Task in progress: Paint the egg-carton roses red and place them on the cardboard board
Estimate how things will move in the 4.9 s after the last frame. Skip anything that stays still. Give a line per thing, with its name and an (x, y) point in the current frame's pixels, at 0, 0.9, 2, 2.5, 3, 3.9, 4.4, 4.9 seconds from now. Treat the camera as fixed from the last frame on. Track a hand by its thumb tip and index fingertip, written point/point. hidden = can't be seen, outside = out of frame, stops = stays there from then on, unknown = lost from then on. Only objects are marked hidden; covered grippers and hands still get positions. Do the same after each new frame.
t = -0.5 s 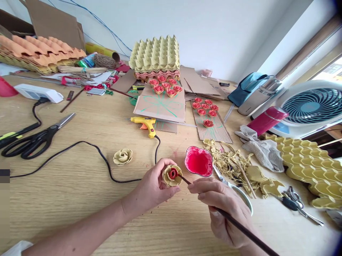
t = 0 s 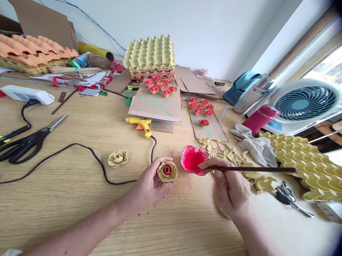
egg-carton rose with red-painted center: (167, 171) (168, 177) (171, 182) (171, 180) (169, 180) (167, 176) stops
long dark paintbrush: (243, 169) (240, 203) (224, 215) (228, 216) (227, 211) (247, 185) (227, 170) (235, 211)
left hand: (177, 185)/(172, 163) (169, 185)/(173, 170) (167, 188)/(178, 178) (167, 188)/(177, 176) (170, 188)/(176, 174) (173, 186)/(174, 168) (171, 183)/(173, 168) (168, 184)/(174, 169)
right hand: (214, 171)/(203, 168) (228, 201)/(213, 201) (213, 221)/(198, 216) (219, 225)/(202, 218) (210, 209)/(196, 206) (220, 180)/(210, 179) (209, 172)/(199, 176) (224, 214)/(209, 208)

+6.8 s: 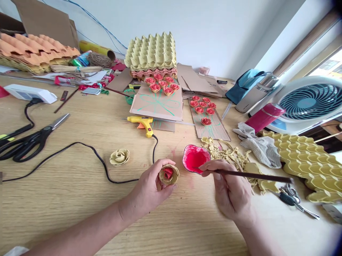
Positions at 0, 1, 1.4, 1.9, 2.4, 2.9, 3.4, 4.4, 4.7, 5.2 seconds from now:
long dark paintbrush: (242, 174) (222, 213) (235, 211) (240, 206) (238, 206) (229, 211) (210, 218) (215, 218) (222, 217) (238, 171)
left hand: (171, 184)/(174, 167) (175, 186)/(176, 168) (174, 185)/(175, 167) (175, 187)/(176, 168) (174, 185)/(172, 174) (176, 187)/(178, 170) (176, 188)/(180, 170) (176, 190)/(179, 175) (173, 187)/(175, 172) (176, 182)/(171, 160)
right hand: (215, 172)/(205, 174) (212, 209)/(195, 203) (219, 209)/(204, 201) (223, 205)/(209, 198) (223, 208)/(210, 204) (213, 213)/(205, 202) (207, 217)/(187, 210) (208, 217)/(191, 212) (212, 219)/(199, 212) (213, 171)/(204, 171)

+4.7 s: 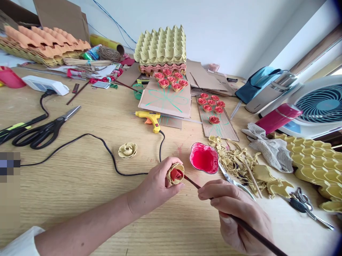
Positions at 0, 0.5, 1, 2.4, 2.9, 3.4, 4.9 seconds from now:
egg-carton rose with red-painted center: (175, 174) (173, 166) (175, 167) (175, 171) (174, 169) stops
long dark paintbrush: (233, 217) (251, 171) (243, 169) (215, 219) (217, 218) (224, 217) (261, 198)
left hand: (179, 183)/(181, 168) (182, 178)/(178, 157) (182, 179)/(180, 161) (184, 182)/(182, 164) (182, 179)/(180, 162) stops
right hand: (223, 217)/(208, 209) (222, 170)/(213, 169) (220, 170)/(207, 171) (214, 215)/(193, 209) (216, 214)/(197, 208) (220, 214)/(202, 206) (240, 193)/(226, 189)

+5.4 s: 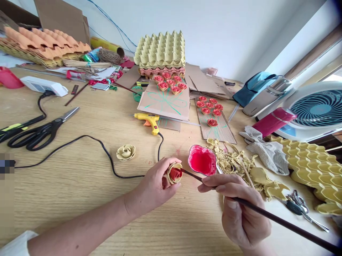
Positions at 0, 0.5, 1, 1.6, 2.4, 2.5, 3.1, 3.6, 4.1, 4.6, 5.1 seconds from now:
long dark paintbrush: (249, 205) (249, 206) (249, 208) (244, 207) (251, 209) (258, 203) (241, 173) (264, 186) (234, 216) (223, 220) (227, 217)
left hand: (175, 182)/(180, 164) (175, 181)/(180, 164) (178, 183)/(179, 163) (179, 180)/(175, 163) (179, 181)/(176, 165) (178, 182)/(176, 164) (177, 181)/(176, 164) (173, 181)/(178, 166) (173, 181)/(183, 173) stops
right hand: (227, 199)/(214, 195) (224, 198)/(212, 194) (223, 202)/(214, 195) (226, 206)/(214, 200) (239, 208)/(227, 201) (241, 198)/(232, 193) (218, 172)/(207, 173) (240, 183)/(232, 179) (220, 215)/(205, 210) (216, 221)/(199, 218) (214, 212)/(198, 207)

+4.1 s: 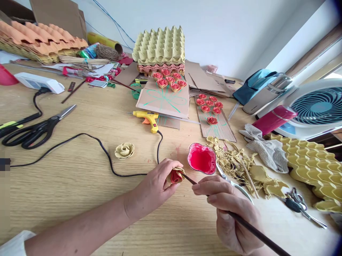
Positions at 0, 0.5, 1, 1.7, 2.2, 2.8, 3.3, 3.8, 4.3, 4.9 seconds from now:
egg-carton rose with red-painted center: (177, 175) (177, 176) (177, 177) (175, 175) (174, 173) (171, 171) (172, 169) (172, 172) stops
long dark paintbrush: (234, 215) (223, 219) (228, 216) (232, 214) (218, 219) (263, 187) (240, 174) (251, 214) (227, 213) (220, 216)
left hand: (172, 180)/(182, 171) (172, 182)/(183, 173) (172, 183)/(182, 174) (174, 182)/(181, 170) (175, 181)/(180, 169) (178, 182)/(175, 164) (177, 181)/(176, 163) (176, 182)/(178, 166) stops
right hand: (220, 213)/(205, 209) (216, 220)/(199, 217) (214, 211)/(198, 206) (217, 211)/(201, 204) (219, 229)/(199, 220) (228, 179)/(218, 177) (216, 173)/(205, 172) (239, 211)/(223, 206) (216, 208)/(199, 204) (215, 225)/(201, 217)

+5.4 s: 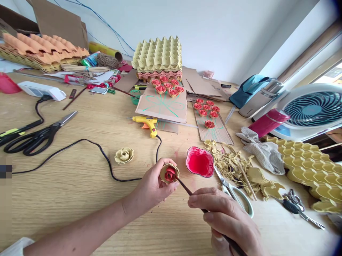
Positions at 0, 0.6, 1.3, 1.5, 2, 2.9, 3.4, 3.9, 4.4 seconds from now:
egg-carton rose with red-painted center: (169, 174) (170, 169) (172, 171) (171, 171) (172, 173) (174, 177) (177, 182) (178, 182) (179, 184)
long dark paintbrush: (211, 218) (252, 189) (247, 199) (251, 188) (241, 174) (254, 185) (246, 200) (246, 201) (248, 198)
left hand: (179, 187)/(174, 170) (178, 182)/(174, 164) (181, 185)/(176, 166) (181, 185)/(175, 167) (177, 185)/(177, 168) (175, 188)/(180, 171) (173, 191)/(184, 175) (173, 192)/(185, 176) (175, 197)/(187, 180)
right hand: (204, 229)/(197, 223) (227, 183)/(224, 180) (218, 188)/(219, 189) (220, 181)/(225, 182) (211, 171)/(206, 170) (227, 181)/(222, 180) (215, 193)/(204, 191) (216, 193)/(207, 191) (217, 191)/(209, 189)

